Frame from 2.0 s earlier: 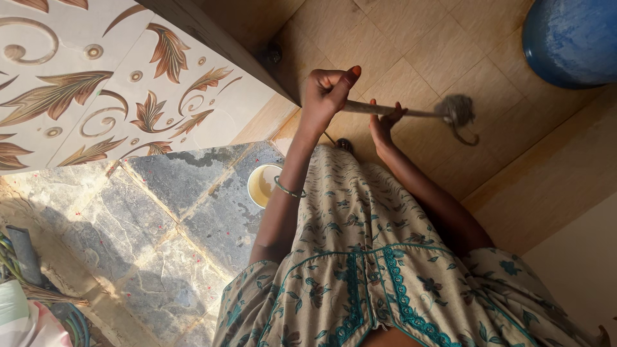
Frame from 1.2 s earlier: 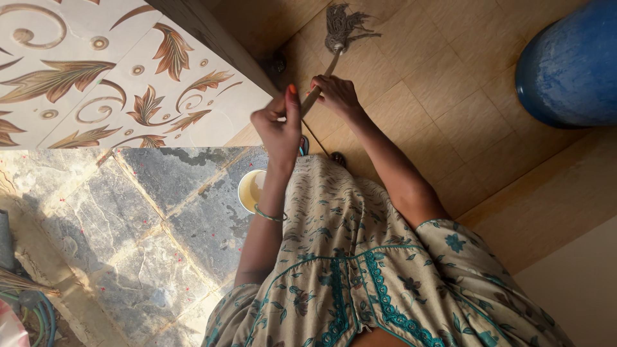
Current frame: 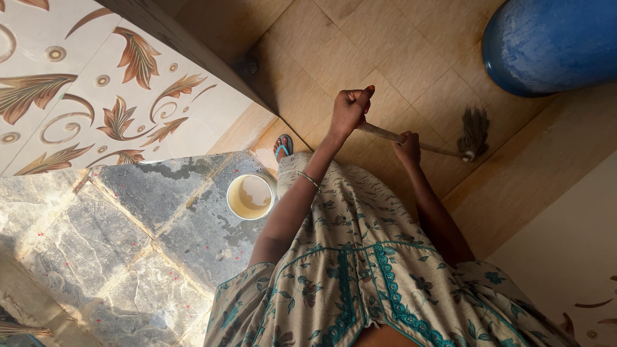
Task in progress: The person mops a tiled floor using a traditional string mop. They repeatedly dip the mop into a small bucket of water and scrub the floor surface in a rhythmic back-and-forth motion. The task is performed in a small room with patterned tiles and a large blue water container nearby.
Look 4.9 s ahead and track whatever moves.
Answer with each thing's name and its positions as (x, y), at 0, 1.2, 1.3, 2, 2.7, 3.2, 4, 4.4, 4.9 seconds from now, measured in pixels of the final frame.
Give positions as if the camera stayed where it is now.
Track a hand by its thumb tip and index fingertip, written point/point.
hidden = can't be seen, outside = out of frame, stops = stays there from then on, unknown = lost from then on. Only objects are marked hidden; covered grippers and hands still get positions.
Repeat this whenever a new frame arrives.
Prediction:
string mop with a long handle: (422, 146) (314, 67) (323, 72) (397, 165) (317, 76) (299, 106) (355, 141) (324, 105) (309, 65)
left hand: (372, 84)/(361, 113) (284, 77)/(289, 98) (259, 64)/(264, 94) (329, 80)/(327, 108) (305, 96)/(307, 116) (249, 78)/(261, 111) (320, 48)/(322, 76) (291, 25)/(298, 58) (348, 63)/(340, 87)
right hand: (389, 134)/(399, 137) (294, 91)/(304, 88) (296, 91)/(309, 89) (358, 148)/(367, 153) (292, 97)/(296, 95) (287, 113)/(297, 106) (343, 140)/(349, 147) (313, 107)/(315, 111) (306, 78)/(308, 81)

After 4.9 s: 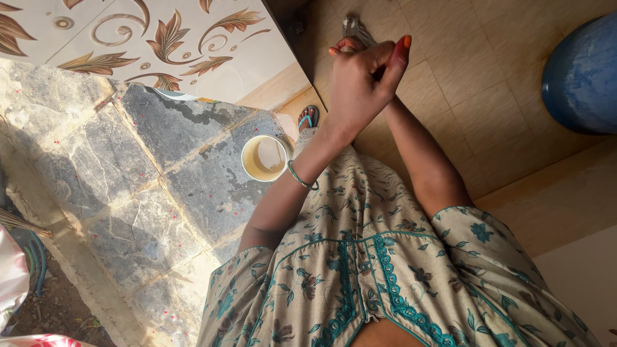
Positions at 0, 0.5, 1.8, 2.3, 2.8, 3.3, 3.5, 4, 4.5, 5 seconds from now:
string mop with a long handle: (353, 37) hidden (349, 113) (350, 106) (352, 99) (354, 104) (343, 91) (346, 79) (350, 67) (355, 52)
right hand: (343, 51)/(344, 55) (363, 70)/(375, 74) (316, 77)/(322, 72) (319, 49)/(320, 45) (345, 92)/(360, 88) (342, 108)/(360, 117) (329, 88)/(348, 95) (330, 27)/(312, 24) (327, 25)/(316, 36) (344, 52)/(353, 57)

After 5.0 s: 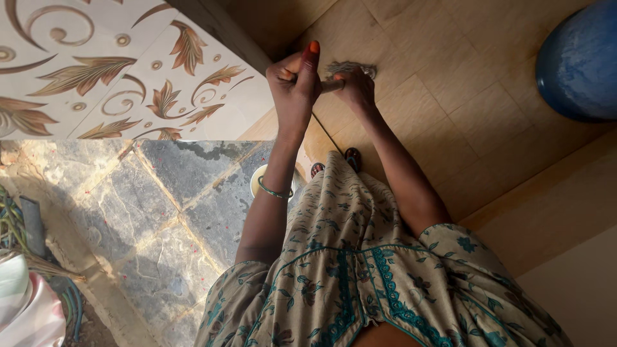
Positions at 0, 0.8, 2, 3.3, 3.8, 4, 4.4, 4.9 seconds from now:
string mop with a long handle: (335, 84) (475, 158) (362, 63) (480, 139) (448, 67) (394, 52) (362, 59) (395, 84)
left hand: (312, 49)/(309, 87) (446, 109)/(424, 126) (362, 102)/(355, 116) (441, 93)/(423, 109) (413, 83)/(401, 95) (394, 93)/(386, 102) (324, 70)/(323, 81) (329, 29)/(331, 38)
right hand: (331, 82)/(340, 85) (423, 143)/(466, 141) (336, 102)/(343, 94) (421, 114)/(465, 119) (385, 88)/(412, 73) (360, 82)/(366, 69) (332, 88)/(335, 79) (370, 98)/(379, 83)

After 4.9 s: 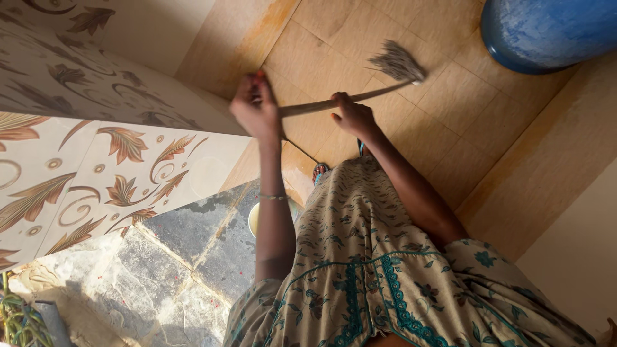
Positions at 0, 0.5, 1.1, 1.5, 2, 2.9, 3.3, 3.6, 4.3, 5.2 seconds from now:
string mop with a long handle: (345, 99) (450, 125) (378, 103) (305, 96) (300, 129) (372, 136) (301, 112) (284, 114) (374, 154) (350, 88)
left hand: (260, 74)/(265, 81) (381, 92)/(388, 107) (319, 97)/(323, 125) (320, 127)/(318, 138) (203, 123)/(222, 141) (284, 120)/(294, 144) (274, 147)/(286, 163) (280, 145)/(284, 159) (285, 114)/(295, 125) (279, 111)/(294, 131)
right hand: (332, 116)/(335, 100) (406, 129)/(430, 108) (333, 133)/(358, 97) (303, 122)/(298, 115) (304, 138)/(303, 122) (319, 162)/(358, 135) (280, 144)/(293, 114) (283, 145)/(281, 133) (359, 166)/(362, 144) (316, 104)/(341, 77)

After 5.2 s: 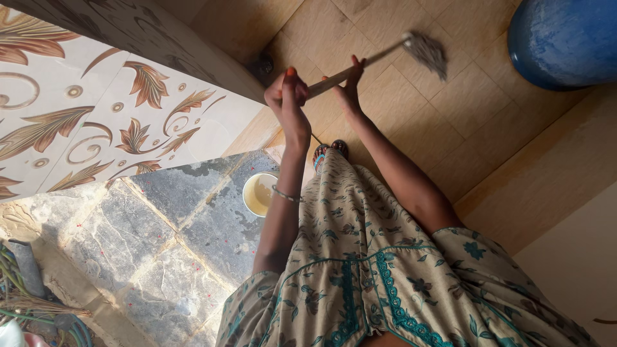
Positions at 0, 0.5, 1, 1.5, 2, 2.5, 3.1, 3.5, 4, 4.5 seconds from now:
string mop with a long handle: (364, 64) (314, 55) (373, 66) (434, 125) (408, 65) (330, 52) (337, 87) (406, 138) (379, 114) (301, 75)
left hand: (289, 72)/(301, 97) (308, 89)/(303, 106) (309, 44)/(307, 61) (365, 87)/(365, 101) (345, 57)/(337, 81) (342, 88)/(335, 102) (267, 58)/(269, 75) (330, 91)/(340, 99) (305, 80)/(309, 106) (318, 109)/(313, 124)
right hand: (324, 77)/(355, 53) (301, 85)/(309, 76) (343, 73)/(356, 72) (387, 110)/(403, 115) (364, 65)/(373, 70) (318, 77)/(326, 76) (322, 93)/(332, 86) (371, 133)/(383, 128) (338, 105)/(350, 116) (295, 97)/(302, 98)

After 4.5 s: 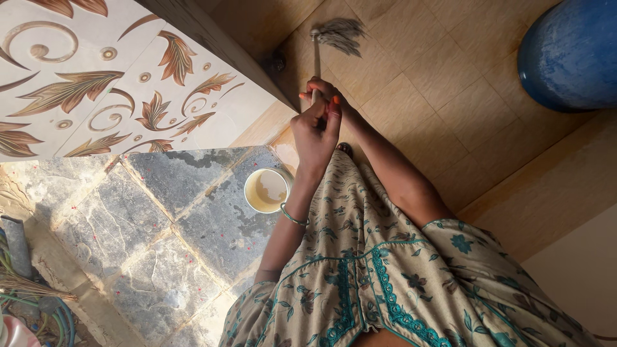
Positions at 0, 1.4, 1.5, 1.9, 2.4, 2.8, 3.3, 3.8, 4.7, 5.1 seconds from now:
string mop with a long handle: (317, 69) (414, 152) (418, 141) (392, 70) (334, 68) (373, 54) (457, 99) (457, 116) (342, 51) (353, 75)
left hand: (335, 102)/(329, 117) (361, 93)/(356, 114) (367, 84)/(355, 105) (373, 98)/(356, 115) (349, 105)/(347, 126) (367, 90)/(374, 107) (387, 101)/(397, 123) (399, 91)/(403, 112) (334, 84)/(339, 95) (302, 34)/(303, 61)
right hand: (306, 93)/(314, 95) (374, 138)/(377, 140) (373, 121)/(377, 126) (352, 85)/(358, 83) (315, 95)/(331, 97) (352, 79)/(363, 83) (414, 106)/(421, 112) (413, 109)/(418, 118) (323, 81)/(329, 77) (340, 77)/(348, 78)

